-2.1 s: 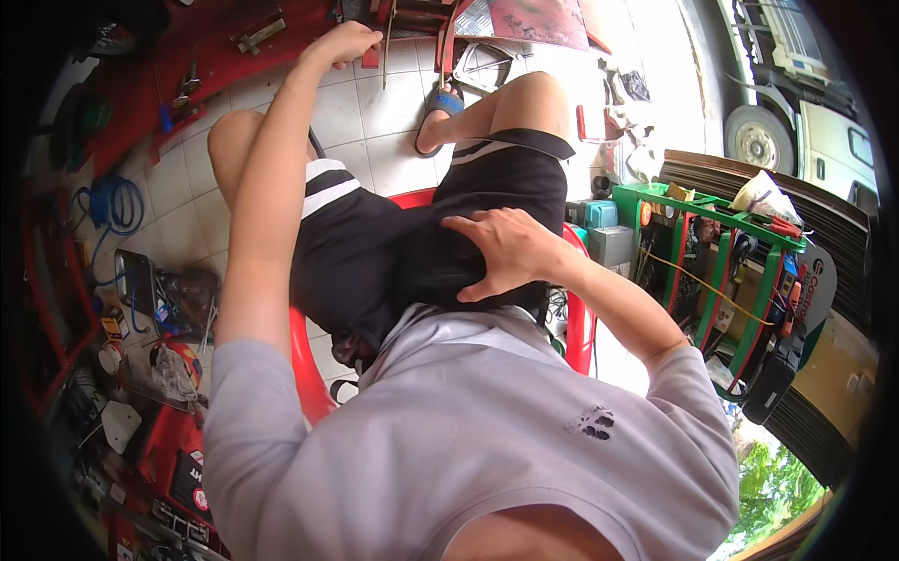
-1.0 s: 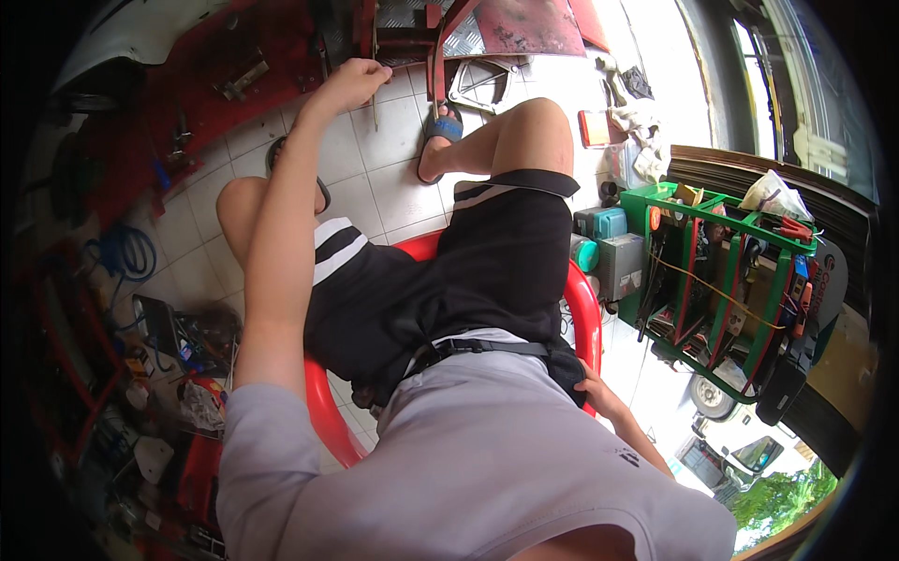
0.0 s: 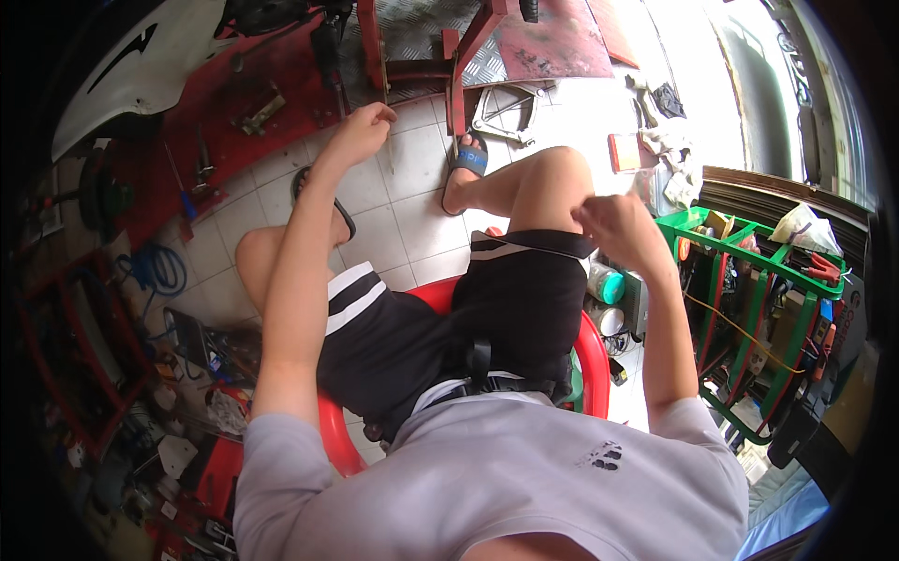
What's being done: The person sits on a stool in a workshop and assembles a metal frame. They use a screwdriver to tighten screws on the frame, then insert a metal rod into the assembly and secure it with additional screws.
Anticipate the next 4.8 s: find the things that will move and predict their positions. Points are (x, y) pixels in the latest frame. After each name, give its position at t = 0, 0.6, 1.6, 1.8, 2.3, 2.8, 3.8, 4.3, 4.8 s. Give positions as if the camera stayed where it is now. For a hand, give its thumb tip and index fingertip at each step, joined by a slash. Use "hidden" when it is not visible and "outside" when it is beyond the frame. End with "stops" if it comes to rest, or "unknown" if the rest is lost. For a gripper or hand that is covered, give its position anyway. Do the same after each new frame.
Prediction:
curved flat metal arm: (385, 93) (386, 72) stops
curved flat metal arm: hidden (463, 107) (463, 107) (460, 45) (464, 45) hidden hidden hidden (460, 117)
left hand: (382, 124)/(392, 121) (444, 75)/(443, 77) (463, 69)/(451, 62) (470, 64)/(456, 62) (473, 60)/(467, 53) stops
right hand: (577, 210)/(588, 222) (494, 77)/(490, 81) (476, 63)/(471, 58) (472, 63)/(470, 58) (470, 62)/(468, 54) (476, 45)/(471, 61) (469, 52)/(461, 58) (465, 57)/(460, 58) (467, 56)/(468, 67)

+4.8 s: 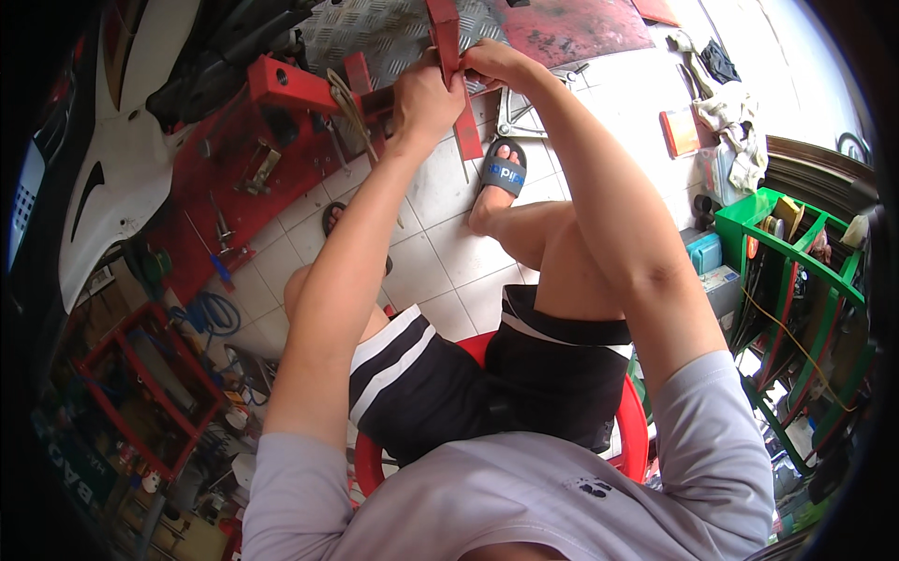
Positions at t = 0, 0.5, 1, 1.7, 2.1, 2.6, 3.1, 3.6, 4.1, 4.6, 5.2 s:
brass-coloured metal bracket with long bolt: (260, 167) (260, 167) (260, 167) (260, 167) (260, 167) (260, 167) (260, 167) (260, 167) (260, 167) (270, 161) (324, 199)
curved flat metal arm: (461, 151) (437, 67) (454, 96) (476, 79) (489, 105) (495, 116) (446, 113) (430, 133) stops
left hand: (458, 72)/(453, 64) (462, 79)/(446, 77) (466, 107)/(443, 103) (450, 83)/(451, 83) (455, 94)/(466, 95) (466, 96)/(477, 97) (455, 129)/(470, 125) (358, 194)/(354, 191) (301, 202)/(290, 198) (268, 170)/(268, 165) (331, 194)/(328, 189)
right hand: (457, 62)/(463, 75) (455, 63)/(451, 70) (455, 62)/(468, 77) (461, 64)/(469, 75) (458, 64)/(459, 76) (468, 50)/(486, 66) (499, 183)/(467, 186) (491, 186)/(492, 191) (489, 183)/(489, 177) (484, 190)/(488, 185) (443, 163)/(440, 157)

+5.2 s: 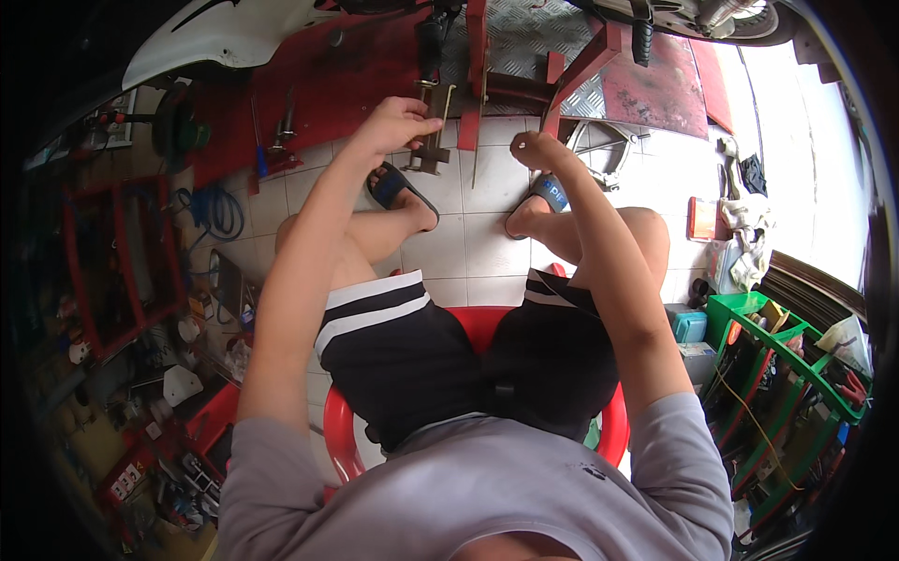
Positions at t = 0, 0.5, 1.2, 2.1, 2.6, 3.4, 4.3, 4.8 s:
brass-coloured metal bracket with long bolt: (433, 126) (504, 127) (500, 109) (508, 113) (520, 82) (519, 92) (534, 150) (517, 192)
left hand: (443, 125)/(436, 122) (504, 114)/(503, 119) (504, 111)/(505, 114) (488, 135)/(488, 123) (468, 73)/(467, 67) (537, 176)/(519, 157) (581, 232)/(564, 193) (460, 184)/(455, 179)
right hand: (522, 155)/(518, 152) (516, 143)/(515, 135) (511, 127)/(498, 109) (515, 81)/(501, 102) (564, 79)/(551, 69) (559, 76)/(537, 72) (566, 146)/(556, 150) (542, 180)/(539, 181)

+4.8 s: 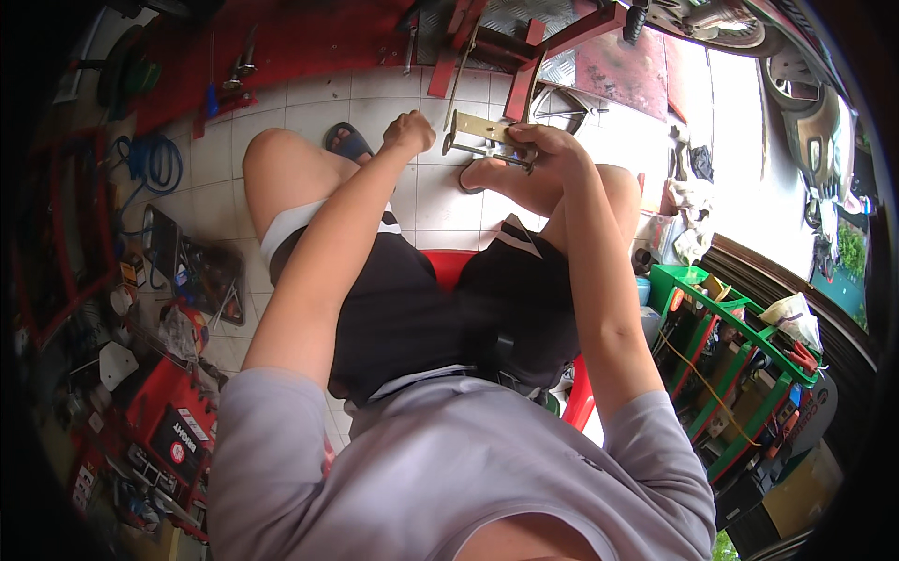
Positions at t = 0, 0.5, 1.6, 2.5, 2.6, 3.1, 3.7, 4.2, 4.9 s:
brass-coloured metal bracket with long bolt: (487, 139) (503, 151) (506, 153) (491, 151) (492, 151) (485, 155) (468, 165) (498, 172) (516, 137)
curved flat metal arm: (458, 77) (468, 71) (468, 65) stops
left hand: (424, 131)/(417, 126) (471, 111)/(467, 124) (463, 118)/(462, 130) (455, 129)/(451, 131) (454, 128)/(451, 131) (450, 123)/(451, 133) (454, 124)/(453, 136) (461, 119)/(462, 133) (468, 116)/(468, 135)
right hand: (512, 131)/(507, 133) (524, 140)/(517, 141) (528, 139)/(519, 138) (508, 151)/(499, 138) (506, 152)/(497, 137) (480, 132)/(477, 145) (459, 136)/(459, 141) (528, 163)/(484, 157) (498, 127)/(495, 133)

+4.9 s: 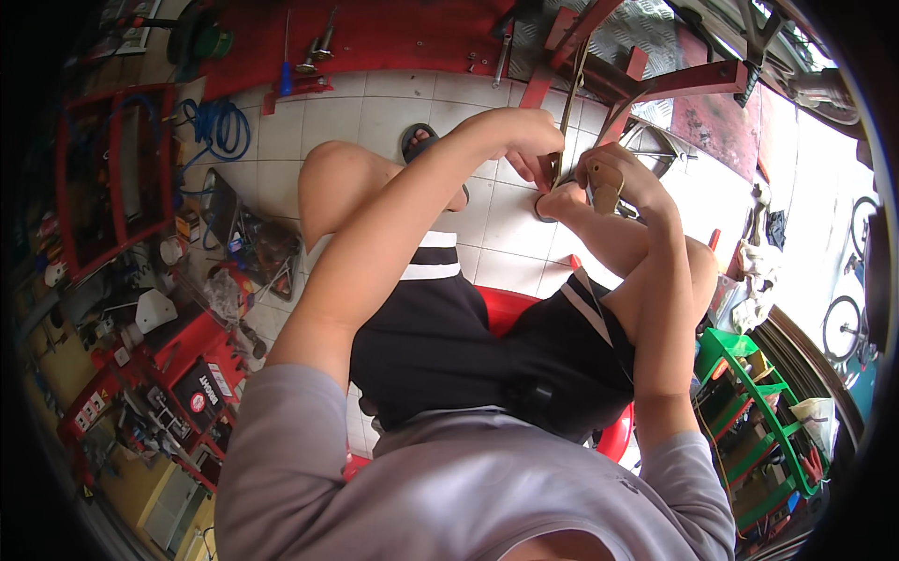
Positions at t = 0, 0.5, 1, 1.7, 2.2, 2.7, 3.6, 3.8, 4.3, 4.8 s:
brass-coloured metal bracket with long bolt: (604, 189) (573, 193) (578, 196) (560, 182) (565, 179) (596, 176) (589, 175) (588, 175) (558, 203) (563, 214)
curved flat metal arm: (570, 95) (568, 99) (569, 99) (555, 100) (555, 100) (561, 111) (557, 116) (555, 118) (555, 127) (557, 129)
left hand: (556, 155)/(554, 176) (550, 154)/(552, 171) (545, 148)/(549, 162) (476, 73)/(464, 69) (482, 66)/(474, 64) (532, 168)/(535, 163) (544, 178)/(533, 171) (545, 178)/(534, 175) (542, 177)/(535, 175) (551, 192)/(534, 183)
right hand: (586, 175)/(582, 179) (563, 173)/(561, 181) (564, 163)/(561, 172) (538, 141)/(534, 171) (544, 138)/(537, 167) (556, 145)/(546, 157) (550, 146)/(553, 145) (551, 142)/(551, 154) (556, 158)/(565, 163) (552, 169)/(564, 166)

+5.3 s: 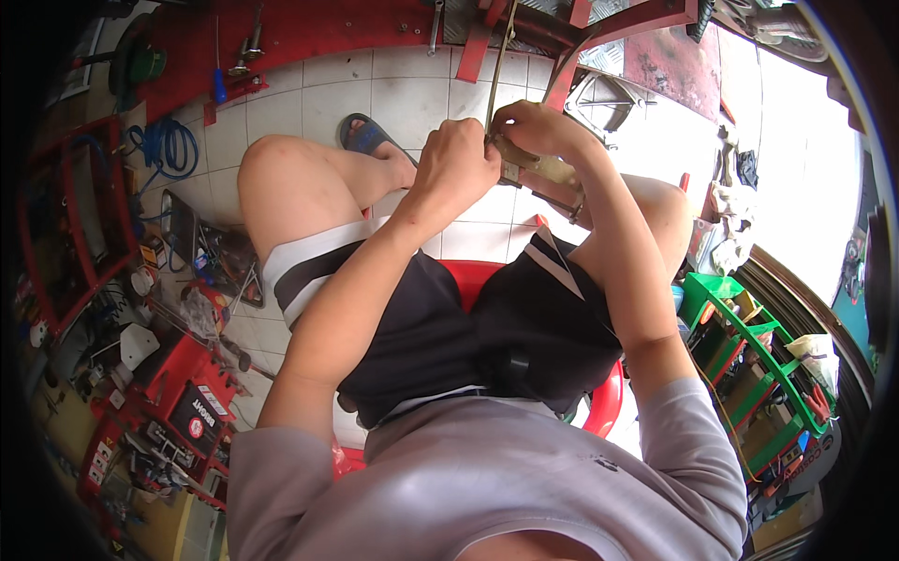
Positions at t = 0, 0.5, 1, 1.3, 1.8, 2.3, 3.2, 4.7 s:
brass-coloured metal bracket with long bolt: (537, 171) (563, 180) (588, 189) (596, 190) (563, 177) (522, 163) (508, 170) (509, 167)
curved flat metal arm: (497, 77) (499, 64) (516, 104) (518, 113) (497, 68) (501, 79) (499, 90) (500, 92)
left hand: (487, 146)/(473, 149) (510, 152)/(500, 151) (541, 168)/(544, 162) (545, 165)/(544, 165) (515, 152)/(509, 148) (500, 156)/(476, 158) stops
right hand: (507, 132)/(494, 129) (527, 125)/(515, 125) (431, 36)/(443, 34) (416, 30)/(427, 25) (521, 57)/(518, 51) (525, 142)/(521, 132) (512, 145)/(502, 138) (500, 139)/(501, 128)

